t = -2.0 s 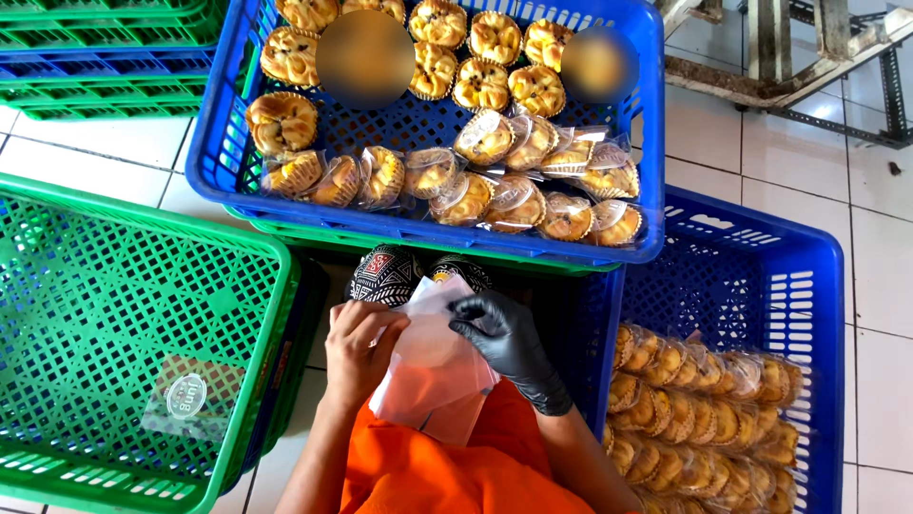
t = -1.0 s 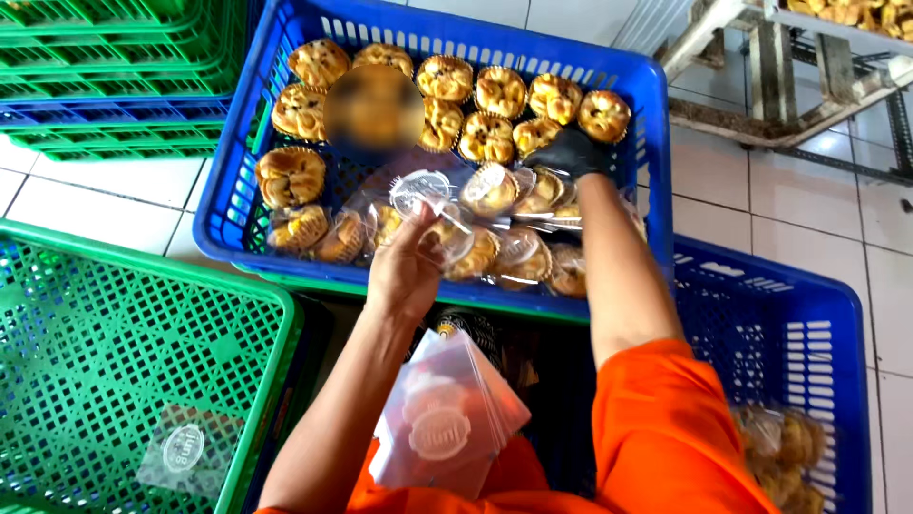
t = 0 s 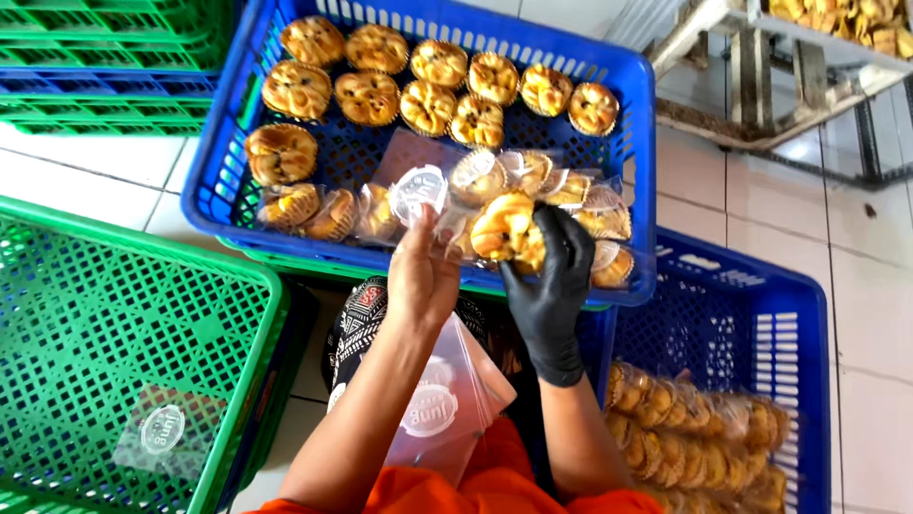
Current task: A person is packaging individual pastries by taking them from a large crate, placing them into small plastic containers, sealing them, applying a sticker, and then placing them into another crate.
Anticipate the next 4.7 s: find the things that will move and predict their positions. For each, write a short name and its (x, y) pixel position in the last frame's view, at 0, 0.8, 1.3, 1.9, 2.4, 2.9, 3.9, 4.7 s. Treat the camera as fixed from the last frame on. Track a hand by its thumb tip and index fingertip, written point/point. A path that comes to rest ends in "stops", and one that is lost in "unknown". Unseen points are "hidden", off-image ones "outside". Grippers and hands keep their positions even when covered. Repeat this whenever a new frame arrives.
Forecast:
golden pastry in paper cup: (509, 233) (480, 257) (468, 273) (439, 163) (426, 169) stops
golden pastry in paper cup: (476, 121) (476, 121) (476, 121) (476, 121) (476, 121) (476, 121) (470, 120) (561, 99)
clear plastic bag with logo: (418, 193) (440, 235) (460, 262) (433, 162) (426, 168) stops
clear plastic bag with logo: hidden hidden hidden hidden (417, 396) (435, 384) (415, 355) (378, 308)
stack of clear plastic bags: (445, 400) (445, 400) (445, 400) (432, 397) (432, 404) (425, 419) (435, 407) (435, 407)
left hand: (427, 208)/(438, 212) (480, 267)/(471, 273) (497, 313)/(489, 290) (384, 346)/(348, 340) (384, 365)/(373, 385) (413, 341)/(395, 350) (375, 347)/(378, 370) (361, 332)/(364, 347)
right hand: (501, 248)/(541, 212) (470, 297)/(516, 232) (475, 305)/(494, 283) (453, 178)/(451, 150) (478, 336)/(487, 292) (493, 382)/(494, 366) (436, 144)/(508, 98) (532, 125)/(583, 68)

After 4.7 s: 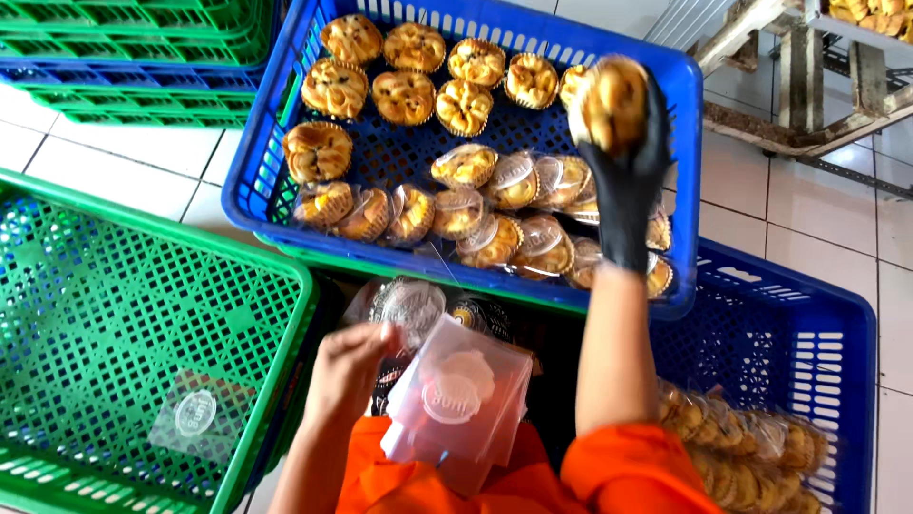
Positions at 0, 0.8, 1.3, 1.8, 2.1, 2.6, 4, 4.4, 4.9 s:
golden pastry in paper cup: (611, 104) (504, 313) (494, 328) (449, 296) (450, 150) (420, 162) stops
golden pastry in paper cup: (317, 151) (317, 151) (317, 151) (317, 151) (317, 151) (317, 151) (552, 235) (559, 350) (523, 335)
clear plastic bag with logo: (409, 308) (464, 264) (458, 291) (446, 292) (442, 151) (420, 162) stops
clear plastic bag with logo: hidden hidden hidden hidden hidden (447, 390) (429, 375) (425, 286) (436, 302)
stack of clear plastic bags: (456, 400) (456, 400) (456, 400) (456, 400) (463, 405) (463, 406) (464, 418) stops
left hand: (392, 331)/(394, 346) (465, 303)/(461, 294) (475, 331)/(475, 316) (485, 361)/(478, 347) (421, 384)/(395, 361) (415, 382)/(413, 391) (411, 369)/(413, 373) (418, 295)/(422, 290) (440, 310)/(441, 307)
right hand: (577, 130)/(637, 73) (510, 334)/(528, 287) (503, 354)/(558, 293) (469, 321)/(459, 282) (457, 155)/(459, 135) (472, 184)/(474, 155) (521, 285)/(579, 205) (531, 354)/(613, 337) (505, 359)/(558, 324)

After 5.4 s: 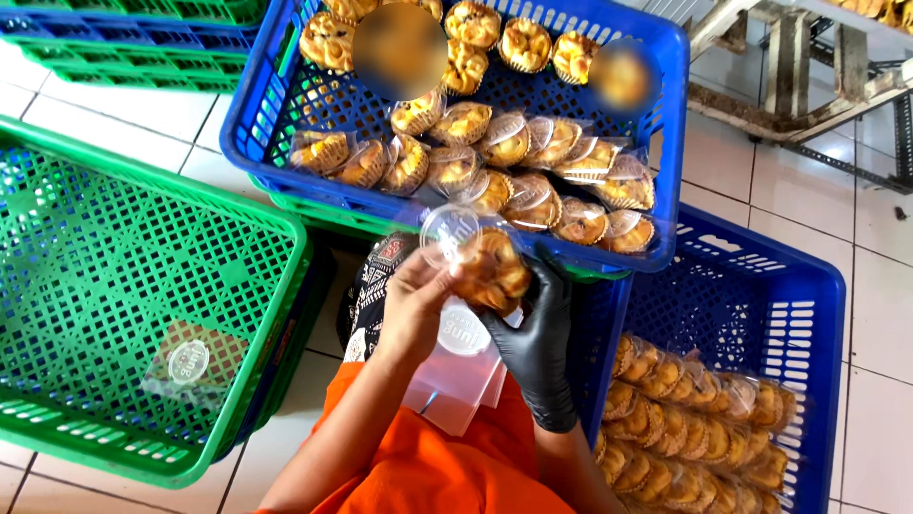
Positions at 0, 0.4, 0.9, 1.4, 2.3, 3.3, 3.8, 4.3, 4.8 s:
golden pastry in paper cup: (489, 270) (484, 272) (445, 256) (366, 77) (370, 109) stops
golden pastry in paper cup: (462, 67) (462, 67) (462, 67) (462, 67) (462, 67) (462, 67) (462, 67) (462, 67) (447, 55)
clear plastic bag with logo: (454, 240) (461, 246) (439, 250) (363, 78) (369, 107) stops
clear plastic bag with logo: hidden hidden hidden hidden (450, 333) (432, 297) (442, 286) (372, 178) (353, 175)
left hand: (462, 261)/(458, 247) (477, 271)/(466, 276) (450, 273)/(443, 284) (423, 326)/(395, 319) (402, 332)/(405, 330) (382, 290)/(391, 299) (425, 303)/(435, 297) (382, 205)/(386, 212) (365, 201)/(370, 201)
right hand: (472, 301)/(529, 258) (476, 308)/(510, 238) (444, 294)/(442, 240) (377, 80)/(375, 55) (593, 283)/(597, 271) (482, 313)/(492, 271) (455, 294)/(460, 296) (435, 87)/(475, 75) (428, 72)/(457, 27)

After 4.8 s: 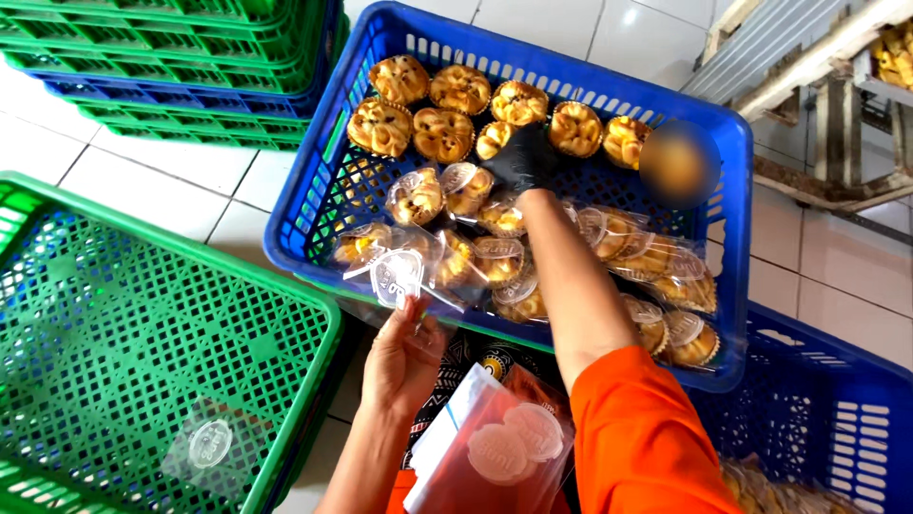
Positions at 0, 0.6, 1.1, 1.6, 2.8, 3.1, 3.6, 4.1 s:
golden pastry in paper cup: (498, 143) (531, 332) (532, 376) (514, 375) (366, 193) (374, 193) stops
clear plastic bag with logo: (399, 276) (422, 279) (455, 310) (480, 335) (363, 192) (373, 191) stops
clear plastic bag with logo: hidden hidden hidden hidden hidden (486, 438) (497, 398) (438, 327)
stack of clear plastic bags: (492, 454) (492, 454) (492, 454) (492, 454) (477, 450) (489, 459) (492, 489) (492, 489)
left hand: (410, 302)/(415, 300) (435, 303)/(450, 300) (469, 339)/(476, 341) (528, 381)/(515, 351) (462, 450)/(436, 418) (455, 434)/(446, 446) (467, 400)/(462, 399) (433, 349)/(433, 363)
right hand: (476, 157)/(508, 114) (520, 345)/(570, 308) (520, 399)/(550, 346) (498, 395)/(567, 358) (374, 196)/(360, 180) (467, 260)/(463, 226) (506, 420)/(522, 358) (528, 194)/(532, 181)

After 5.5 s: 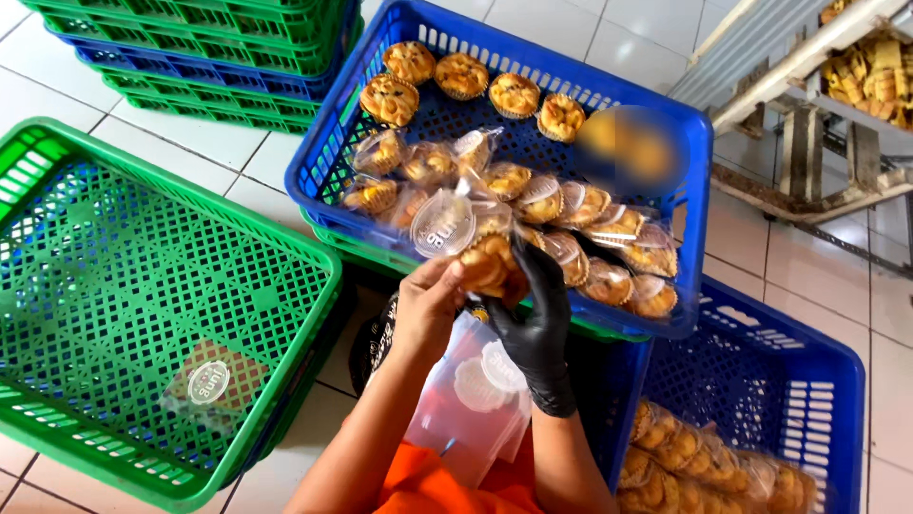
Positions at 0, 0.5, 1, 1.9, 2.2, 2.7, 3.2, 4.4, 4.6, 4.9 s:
golden pastry with chocolate chips: (489, 267) (486, 318) (490, 316) (700, 195) (664, 201) stops
golden pastry in paper cup: (649, 153) (649, 153) (649, 153) (649, 153) (649, 153) (649, 153) (649, 153) (654, 147) (652, 153) (670, 133)
clear plastic bag with logo: (442, 226) (461, 264) (485, 279) (696, 191) (659, 198) stops
clear plastic bag with logo: hidden hidden hidden hidden (491, 359) (479, 342) (488, 354) (447, 232) (444, 225) (437, 212)
left hand: (461, 265)/(466, 261) (481, 311)/(469, 311) (470, 279)/(491, 294) (446, 363)/(420, 336) (434, 360)/(431, 367) (430, 354)/(431, 356) (444, 370)/(445, 355) (454, 262)/(456, 268) (451, 254)/(452, 255) (449, 235)/(448, 231)
right hand: (482, 289)/(515, 245) (484, 358)/(522, 284) (497, 341)/(535, 307) (697, 203)/(705, 179) (677, 208)/(658, 192) (669, 283)/(689, 263) (513, 359)/(533, 314) (633, 138)/(677, 124) (620, 144)/(671, 124) (649, 147)/(704, 119)

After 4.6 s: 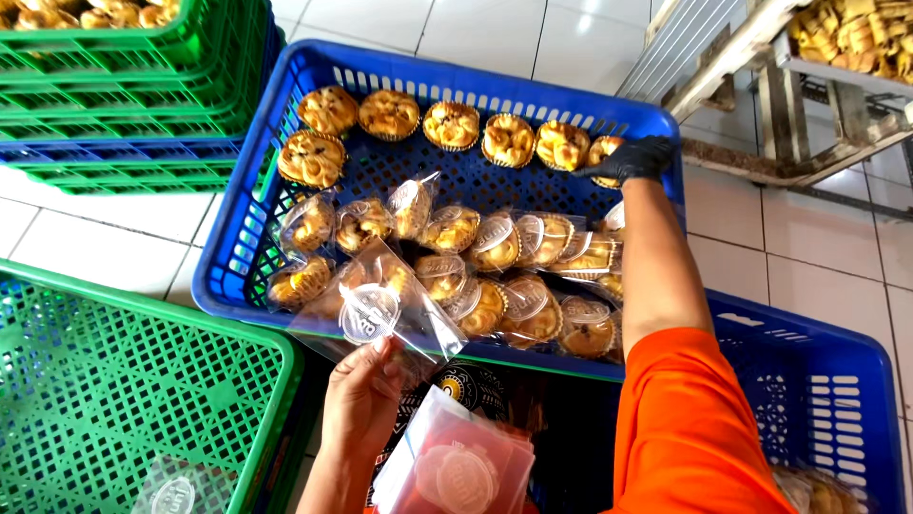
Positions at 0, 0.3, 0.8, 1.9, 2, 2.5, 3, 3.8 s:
golden pastry in paper cup: (611, 158) (625, 136) (485, 347) (469, 413) (462, 409) (488, 404) (471, 401) (478, 401)
clear plastic bag with logo: (374, 311) (361, 299) (360, 327) (401, 383) (407, 366) (437, 362) (427, 372) (455, 382)
left hand: (387, 346)/(389, 345) (382, 322)/(382, 315) (391, 342)/(409, 332) (452, 424)/(467, 412) (448, 427)/(450, 375) (465, 394)/(486, 388) (470, 415)/(485, 407) (492, 426)/(479, 390)
right hand: (574, 155)/(626, 122) (605, 156)/(659, 115) (480, 372)/(516, 340) (479, 450)/(493, 392) (469, 447)/(493, 394) (469, 428)/(516, 370) (472, 426)/(516, 378) (468, 413)/(503, 380)

